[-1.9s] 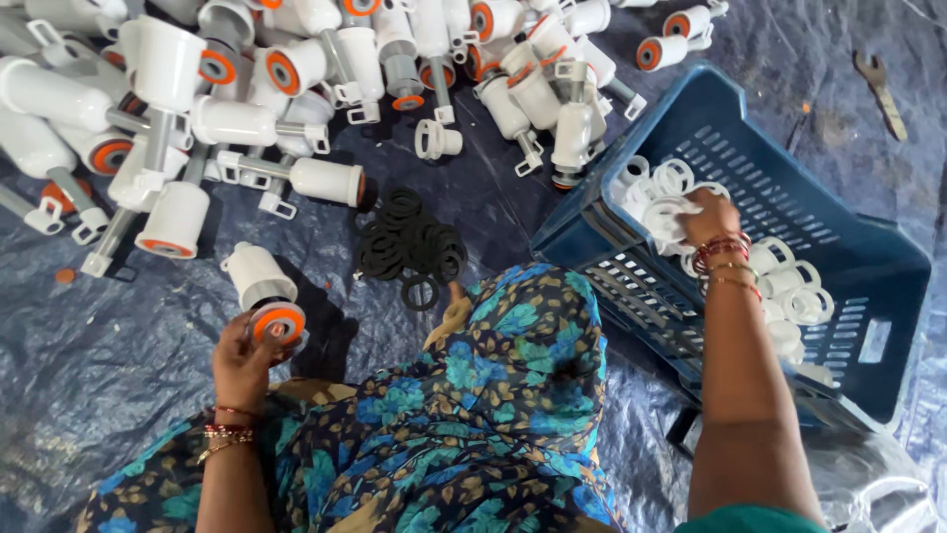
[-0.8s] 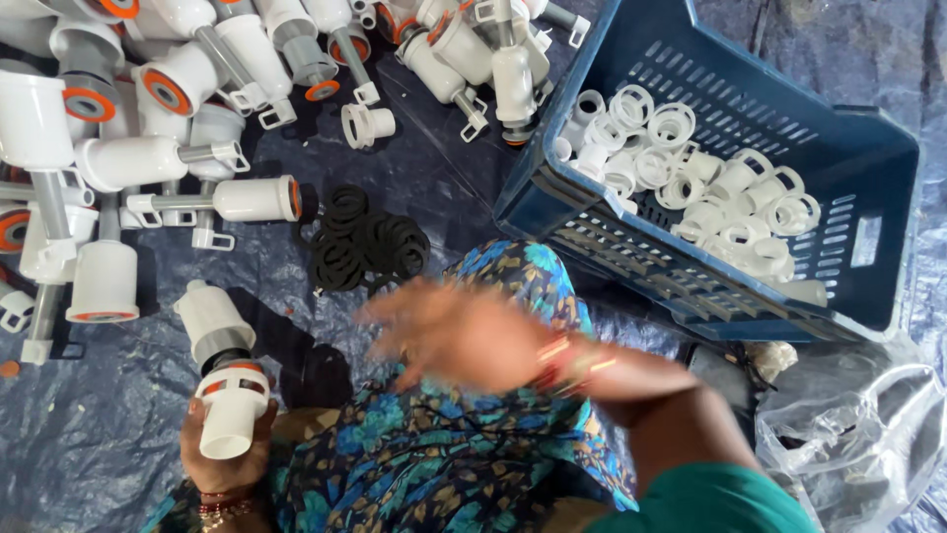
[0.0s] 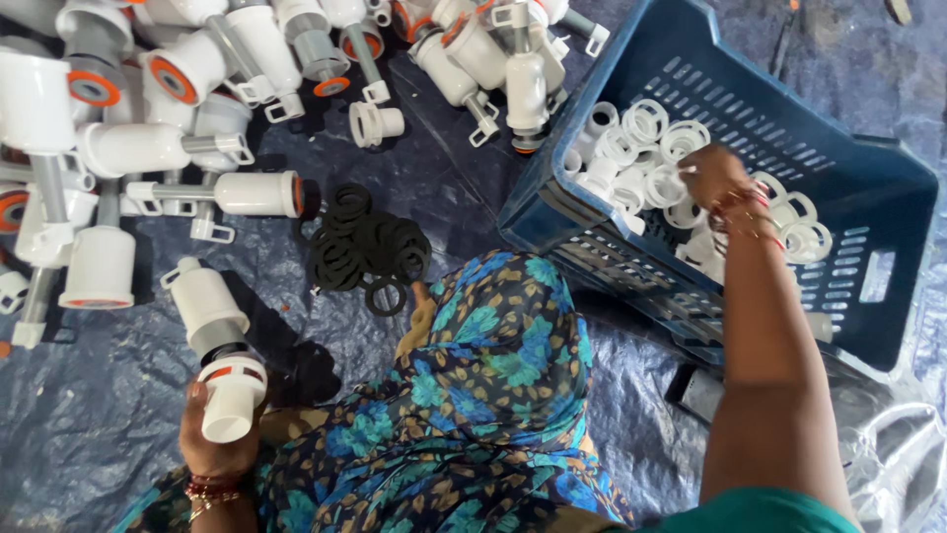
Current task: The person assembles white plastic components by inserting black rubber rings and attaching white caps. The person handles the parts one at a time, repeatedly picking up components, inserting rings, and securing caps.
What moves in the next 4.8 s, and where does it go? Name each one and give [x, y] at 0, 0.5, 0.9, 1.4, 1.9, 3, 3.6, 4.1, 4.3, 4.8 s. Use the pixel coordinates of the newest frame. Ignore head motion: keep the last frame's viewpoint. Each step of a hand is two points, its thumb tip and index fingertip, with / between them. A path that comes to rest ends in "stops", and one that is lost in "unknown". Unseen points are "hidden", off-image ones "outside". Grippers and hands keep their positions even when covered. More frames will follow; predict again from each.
white valve body with orange seal and grey stem: [210, 314] [203, 325] [213, 360] [218, 351] [216, 347] [213, 359] [216, 360] [216, 353] [210, 356] [176, 389]
white slotted cap with threaded neck: [231, 397] [236, 390] [248, 401] [272, 393] [272, 392] [278, 414] [283, 421] [272, 408] [267, 409] [225, 436]
left hand: [192, 387]/[213, 364] [191, 390]/[225, 366] [187, 414]/[226, 377] [231, 405]/[240, 377] [237, 404]/[237, 377] [264, 407]/[246, 390] [267, 413]/[250, 396] [249, 406]/[234, 398] [247, 409]/[227, 402] [265, 453]/[192, 407]
right hand: [674, 183]/[667, 171] [600, 332]/[599, 308] [273, 408]/[253, 366] [281, 376]/[270, 356] [278, 374]/[271, 355] [271, 400]/[260, 380] [265, 416]/[264, 386] [271, 389]/[262, 370] [271, 390]/[259, 373] [238, 423]/[215, 387]

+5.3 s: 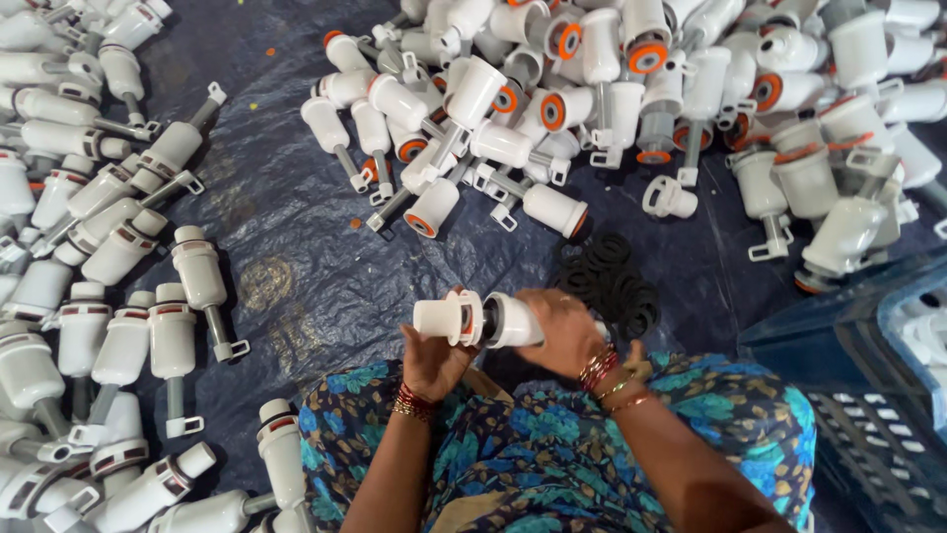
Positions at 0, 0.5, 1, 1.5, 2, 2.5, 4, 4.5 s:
white valve body with orange seal and grey stem: [515, 320] [502, 340] [523, 341] [527, 344] [525, 356] [524, 344] [529, 353] [536, 357]
white slotted cap with threaded neck: [448, 318] [447, 328] [480, 312] [488, 309] [485, 324] [480, 315] [480, 326] [490, 334]
left hand: [408, 322]/[457, 294] [454, 318]/[461, 300] [507, 330]/[501, 288] [518, 326]/[510, 301] [514, 333]/[507, 311] [505, 311]/[490, 294] [499, 314]/[486, 304] [518, 336]/[500, 310]
right hand: [519, 345]/[521, 293] [493, 364]/[496, 310] [507, 373]/[510, 306] [505, 377]/[516, 307] [508, 393]/[510, 323] [505, 366]/[519, 305] [511, 381]/[522, 311] [509, 383]/[527, 319]

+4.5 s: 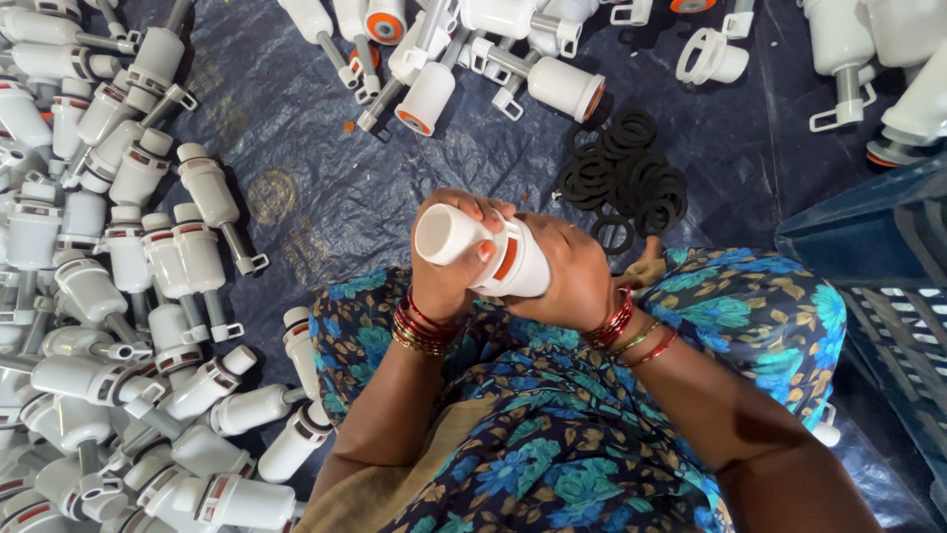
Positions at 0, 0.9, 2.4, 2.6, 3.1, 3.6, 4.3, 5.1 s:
white valve body with orange seal and grey stem: [524, 264] [523, 261] [519, 249] [519, 258] [522, 272] [519, 268] [499, 227] [494, 285]
white slotted cap with threaded neck: [462, 241] [465, 238] [460, 230] [462, 239] [462, 255] [461, 248] [463, 202] [439, 259]
left hand: [494, 243]/[475, 212] [495, 240]/[475, 214] [478, 231]/[460, 201] [493, 234]/[471, 212] [497, 259]/[474, 232] [493, 247]/[474, 221] [475, 192]/[463, 179] [466, 263]/[454, 228]
right hand: [500, 290]/[517, 217] [502, 288]/[514, 217] [496, 283]/[516, 206] [491, 287]/[520, 214] [500, 300]/[523, 231] [497, 296]/[507, 223] [481, 259]/[509, 198] [486, 324]/[469, 241]

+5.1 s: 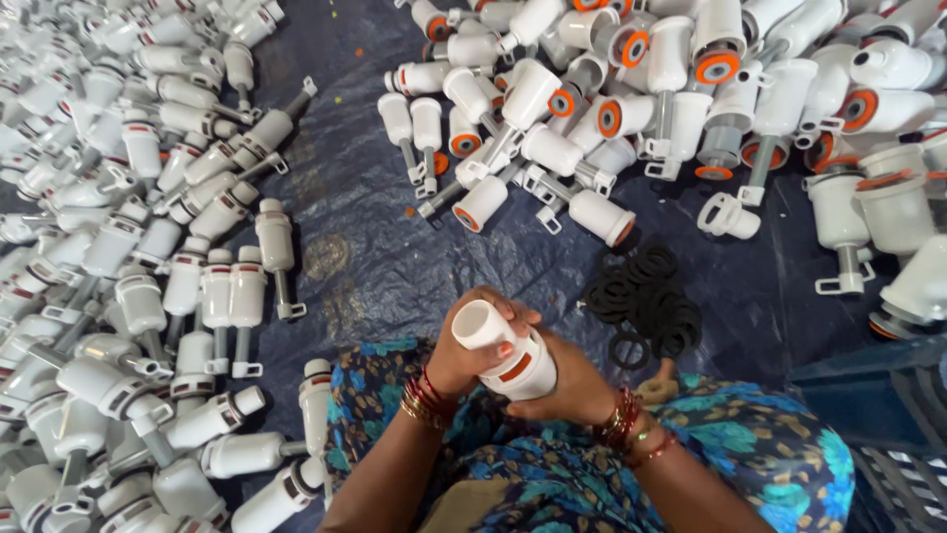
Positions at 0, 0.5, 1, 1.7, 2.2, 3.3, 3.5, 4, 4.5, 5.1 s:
white valve body with orange seal and grey stem: [530, 370] [540, 349] [544, 346] [531, 347] [545, 321] [542, 338] [548, 339] [554, 344] [563, 369] [564, 339]
white slotted cap with threaded neck: [490, 335] [505, 317] [511, 315] [501, 319] [499, 310] [502, 313] [506, 319] [511, 326] [524, 349] [532, 317]
left hand: [513, 343]/[508, 311] [525, 327]/[516, 299] [535, 317]/[523, 297] [520, 313]/[512, 297] [511, 303]/[500, 293] [516, 304]/[505, 292] [525, 313]/[508, 295] [536, 323]/[513, 303] [552, 364]/[539, 327] [555, 342]/[544, 303]
right hand: [513, 407]/[511, 329] [521, 390]/[521, 313] [522, 381]/[526, 313] [508, 377]/[531, 310] [523, 340]/[555, 293] [529, 362]/[554, 306] [525, 357]/[556, 308] [529, 361]/[558, 311] [535, 398]/[539, 335] [529, 379]/[544, 313]

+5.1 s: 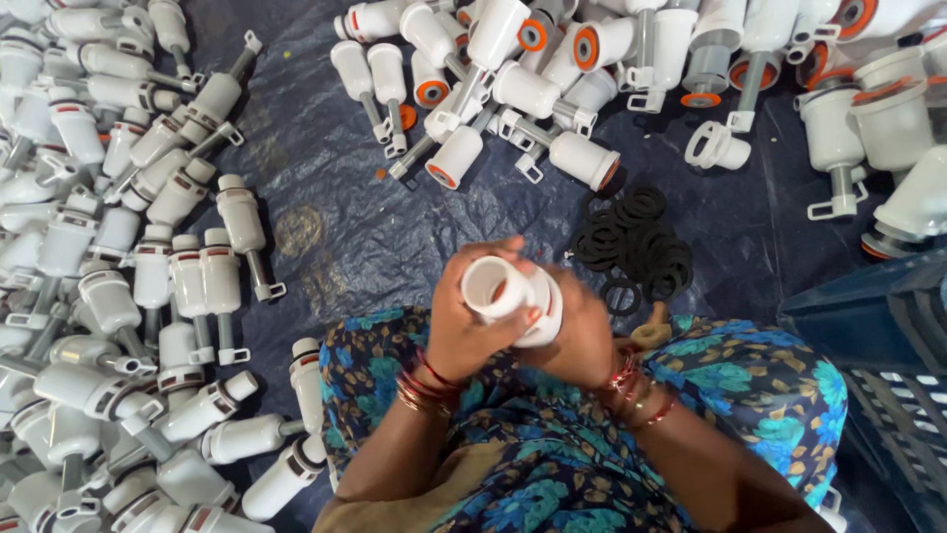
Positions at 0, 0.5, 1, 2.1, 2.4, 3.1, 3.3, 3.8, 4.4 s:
white valve body with orange seal and grey stem: [540, 309] [543, 343] [531, 340] [531, 321] [531, 350] [533, 292] [538, 300] [540, 381] [542, 365]
white slotted cap with threaded neck: [502, 293] [494, 321] [485, 323] [483, 318] [481, 344] [492, 271] [495, 286] [495, 408] [547, 423]
left hand: [529, 318]/[513, 275] [534, 319]/[516, 288] [520, 342]/[505, 303] [518, 325]/[498, 294] [515, 363]/[505, 330] [524, 272]/[501, 243] [525, 289]/[506, 259] [536, 410]/[524, 383] [568, 434]/[577, 404]
right hand: [506, 351]/[517, 279] [518, 374]/[512, 291] [505, 371]/[512, 292] [500, 332]/[517, 292] [501, 384]/[501, 319] [509, 315]/[541, 258] [511, 321]/[543, 269] [516, 358]/[533, 319] [707, 224]/[642, 162]

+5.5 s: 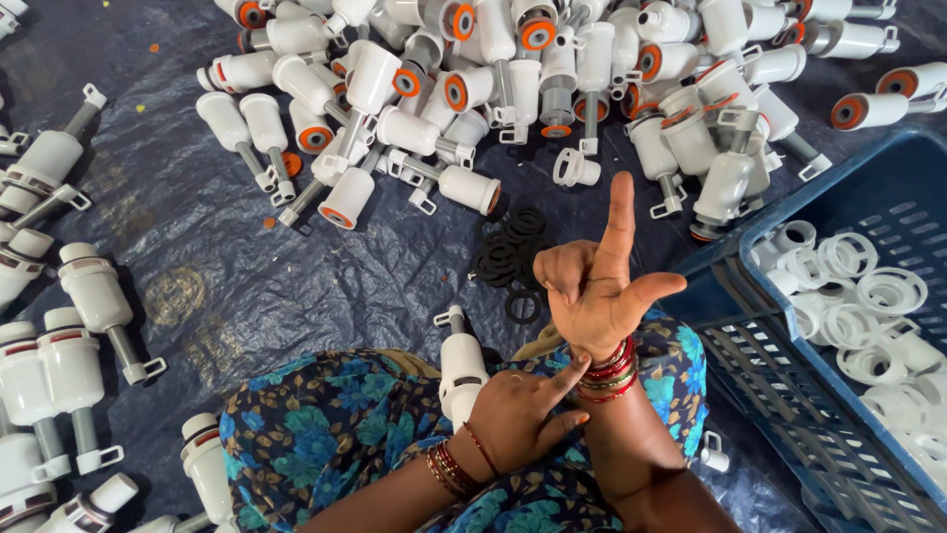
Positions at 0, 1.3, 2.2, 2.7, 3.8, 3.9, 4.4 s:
white valve body with orange seal and grey stem: [463, 370] [460, 361] [414, 294] [413, 306] [413, 321] [415, 323] [430, 338]
white slotted cap with threaded neck: [469, 407] [460, 420] [342, 285] [362, 299] [361, 315] [363, 317] [386, 329]
left hand: [584, 421]/[584, 353] [473, 436]/[482, 407] [359, 268]/[345, 250] [387, 289]/[365, 279] [389, 306]/[363, 290] [394, 310]/[368, 293] [419, 339]/[399, 312]
right hand: [689, 294]/[621, 177] [628, 254]/[595, 176] [416, 325]/[424, 262] [400, 331]/[415, 273] [391, 353]/[411, 291] [392, 353]/[417, 292] [413, 384]/[412, 311]

